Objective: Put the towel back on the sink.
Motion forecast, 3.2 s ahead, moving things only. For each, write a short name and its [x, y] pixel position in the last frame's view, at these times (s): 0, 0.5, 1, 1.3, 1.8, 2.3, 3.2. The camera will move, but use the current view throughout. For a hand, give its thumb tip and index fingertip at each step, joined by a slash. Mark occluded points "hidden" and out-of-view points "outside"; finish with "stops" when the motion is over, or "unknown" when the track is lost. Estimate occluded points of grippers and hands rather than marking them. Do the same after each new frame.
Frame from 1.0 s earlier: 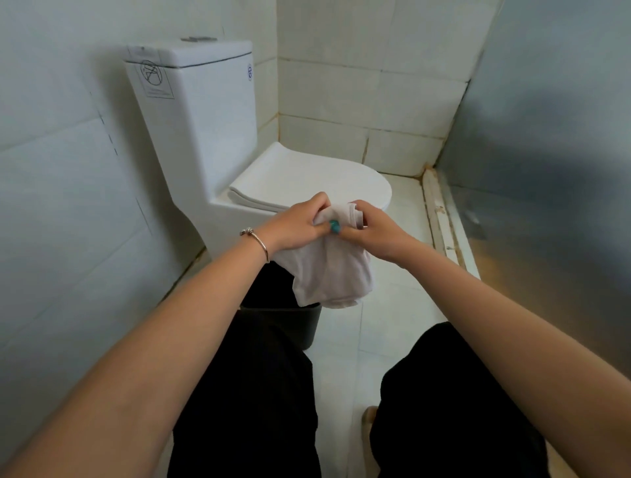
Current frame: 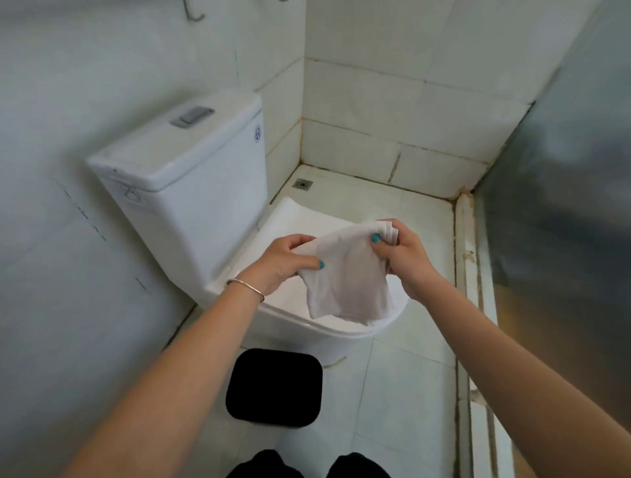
small white towel: [348, 273] [334, 109] outside hidden hidden hidden outside
left hand: [325, 270]/[323, 246] [265, 61]/[278, 80] unknown
right hand: [375, 246]/[370, 232] [393, 59]/[385, 35] outside unknown

